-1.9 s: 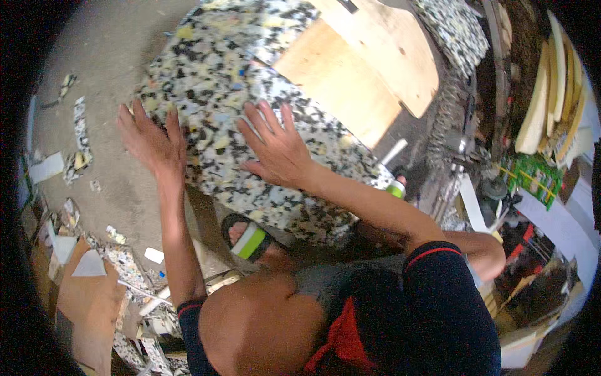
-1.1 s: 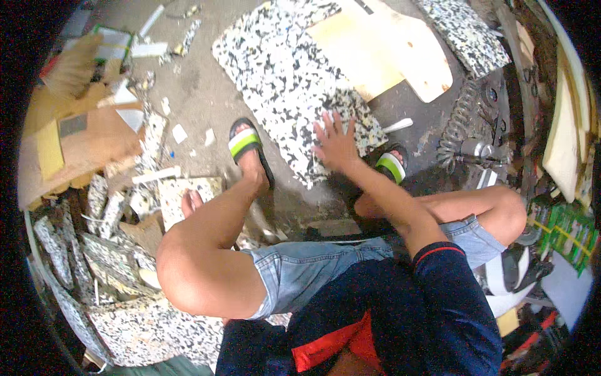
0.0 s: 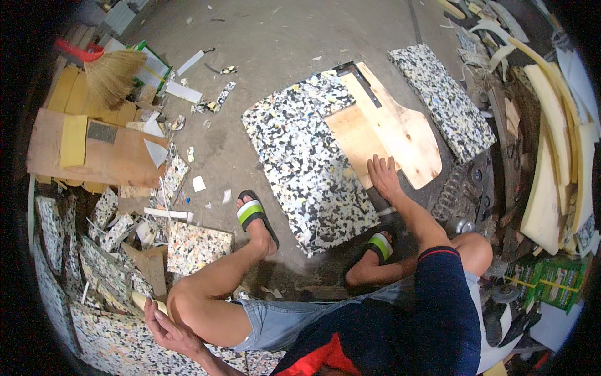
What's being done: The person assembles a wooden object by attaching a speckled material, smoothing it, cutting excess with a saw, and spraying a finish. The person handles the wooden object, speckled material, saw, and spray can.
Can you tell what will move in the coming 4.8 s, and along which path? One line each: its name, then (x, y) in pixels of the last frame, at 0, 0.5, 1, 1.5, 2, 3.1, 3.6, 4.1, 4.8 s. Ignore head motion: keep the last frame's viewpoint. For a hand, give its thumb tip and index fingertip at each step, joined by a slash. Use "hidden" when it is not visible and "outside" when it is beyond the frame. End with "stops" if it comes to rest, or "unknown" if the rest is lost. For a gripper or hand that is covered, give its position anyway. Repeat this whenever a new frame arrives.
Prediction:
plywood panel with speckled foam padding: (340, 146) (347, 146) (327, 113) (322, 99) (360, 134) (311, 143) (321, 182) (329, 111) (327, 107)
long saw knife with wooden handle: hidden hidden hidden hidden hidden hidden hidden (446, 282) (421, 292)
small white foam strip: (386, 211) (381, 186) (371, 143) (328, 78) (324, 118) (341, 247) stops
left hand: (152, 311)/(150, 302) (164, 307)/(160, 300) (168, 306)/(154, 301) (245, 131)/(159, 36) (255, 112)/(222, 50) (250, 147)/(205, 85) (218, 118)/(177, 51) (168, 56)/(159, 27) (152, 69)/(144, 40)
right hand: (376, 173)/(372, 159) (383, 153)/(379, 143) (402, 82)/(404, 80) (382, 50)/(379, 44) (343, 75)/(350, 73) (387, 87)/(393, 75) (476, 152)/(495, 121) (444, 287)/(446, 285) (410, 315)/(410, 318)

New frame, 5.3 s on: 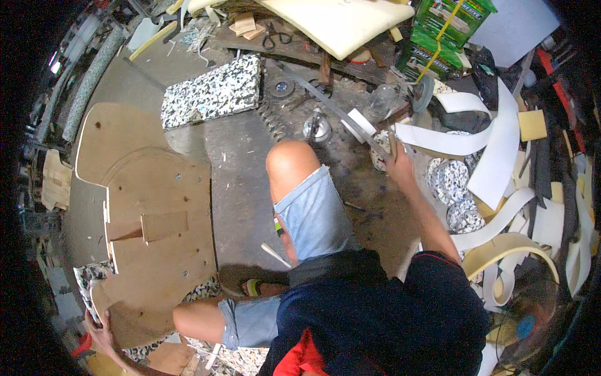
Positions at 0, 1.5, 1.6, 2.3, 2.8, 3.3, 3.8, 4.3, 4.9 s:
plywood panel with speckled foam padding: (150, 226) (129, 302) (131, 309) (137, 304) (135, 307) (138, 316) (135, 310) stops
long saw knife with wooden handle: (393, 146) (305, 147) (209, 207) (133, 314) (132, 328) (131, 338) (128, 331) (127, 327) (128, 338)
left hand: (102, 312)/(86, 305) (127, 330)/(109, 360) (127, 335)/(130, 375) (137, 340)/(132, 347) (139, 347)/(132, 350) (139, 355)/(131, 352) stops
right hand: (391, 157)/(398, 137) (322, 164)/(308, 134) (241, 220)/(203, 203) (136, 284)/(116, 305) (133, 302)/(117, 318) (132, 315)/(116, 328) (129, 310)/(112, 322) (130, 311)/(110, 323) (133, 319)/(116, 330)

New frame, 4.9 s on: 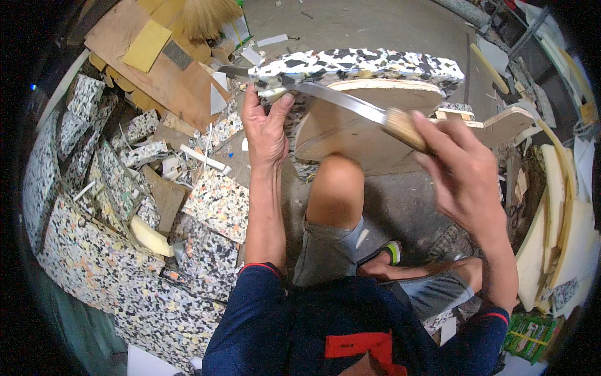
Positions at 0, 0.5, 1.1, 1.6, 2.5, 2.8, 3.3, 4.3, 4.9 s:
plywood panel with speckled foam padding: (383, 127) (383, 126) (390, 129) (387, 124) (404, 127) (423, 131) (428, 129) (427, 128) (431, 131)
long saw knife with wooden handle: (355, 105) (375, 114) (387, 107) (413, 121) (444, 158) (435, 165) (428, 138) (434, 144) (441, 162)
left hand: (291, 96)/(271, 73) (291, 96)/(272, 72) (287, 98)/(266, 73) (284, 101)/(262, 75) (277, 99)/(251, 68) (355, 90)/(335, 14) (379, 92)/(370, 44) (378, 92)/(363, 48) (397, 92)/(380, 54)
right hand: (426, 159)/(412, 114) (441, 171)/(432, 127) (447, 166)/(442, 124) (457, 183)/(464, 144) (469, 232)/(487, 196) (455, 251)/(468, 208) (437, 218)/(452, 172) (434, 233)/(455, 187) (432, 242)/(456, 198)

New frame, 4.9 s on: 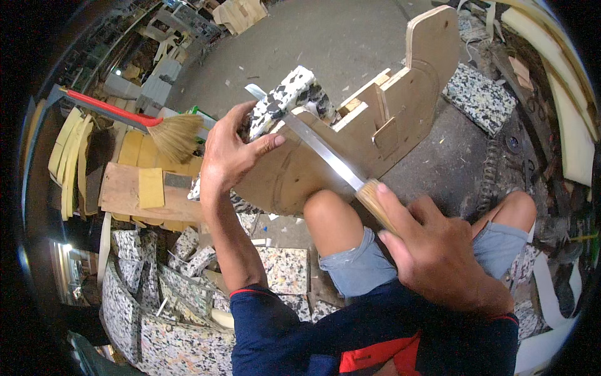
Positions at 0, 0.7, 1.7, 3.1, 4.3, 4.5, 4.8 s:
plywood panel with speckled foam padding: (333, 136) (337, 133) (342, 130) (347, 133) stops
long saw knife with wooden handle: (340, 166) (332, 151) (330, 144) (340, 151) (342, 145) (366, 170) (358, 159)
left hand: (282, 135)/(258, 113) (286, 133)/(269, 113) (295, 126)/(279, 112) (295, 119)/(281, 105) stops
right hand: (388, 239)/(380, 186) (378, 224)/(374, 171) (373, 205)/(367, 161) (376, 201)/(370, 166) (373, 185)/(368, 161) (395, 210)/(391, 182) (390, 203)/(387, 180)

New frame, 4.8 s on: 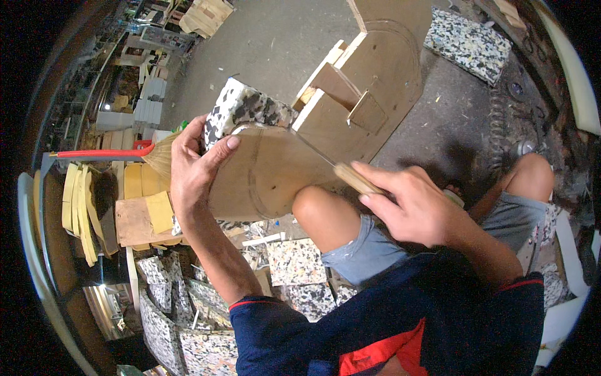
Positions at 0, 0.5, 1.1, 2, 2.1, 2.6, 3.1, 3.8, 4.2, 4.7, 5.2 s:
plywood panel with speckled foam padding: (315, 127) (314, 131) (312, 128) (314, 128) (315, 127) (315, 132) (315, 132) (308, 132) (288, 139) (264, 167) (294, 142)
long saw knife with wooden handle: (324, 157) (411, 188) (340, 140) (361, 170) (357, 164) (401, 148) (399, 120) (284, 74) (264, 89) (292, 98) (271, 249)
speckled foam offcut: hidden hidden (237, 103) (236, 105) (237, 105) (213, 103) (138, 274) hidden hidden hidden hidden
left hand: (239, 137)/(227, 120) (240, 138)/(226, 117) (231, 126)/(226, 115) (228, 124)/(226, 114) (229, 123)/(225, 113) (202, 114)/(201, 110) (141, 265)/(136, 280) (238, 194)/(220, 180) (231, 200)/(215, 191) (229, 233)/(189, 217) (292, 207)/(269, 197)
right hand: (368, 203)/(365, 172) (477, 259)/(465, 210) (386, 175)/(366, 147) (404, 204)/(383, 173) (402, 196)/(382, 166) (455, 205)/(435, 164) (433, 190)/(422, 158) (299, 126)/(299, 109) (280, 126)/(281, 112) (324, 152)/(312, 105) (304, 290)/(281, 237)

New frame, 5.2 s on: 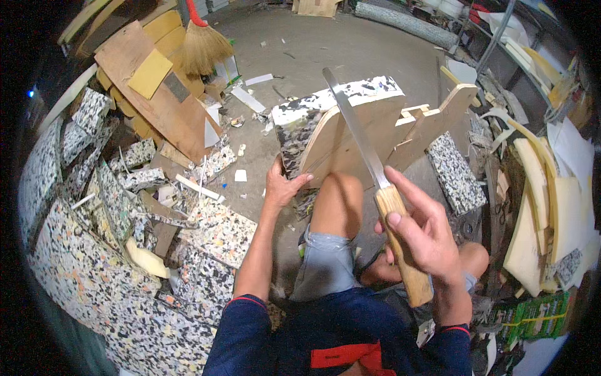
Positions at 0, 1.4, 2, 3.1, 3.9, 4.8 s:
long saw knife with wooden handle: (377, 174) (373, 171) (357, 153) (341, 157) (336, 185) (322, 172)
left hand: (310, 175)/(294, 153) (310, 177)/(294, 159) (309, 178)/(294, 156) (310, 177)/(295, 156) (304, 180)/(289, 160) (304, 184)/(290, 168)
right hand: (389, 218)/(385, 173) (385, 203)/(378, 167) (372, 190)/(365, 149) (353, 196)/(349, 151) (349, 239)/(348, 202) (335, 223)/(333, 186)

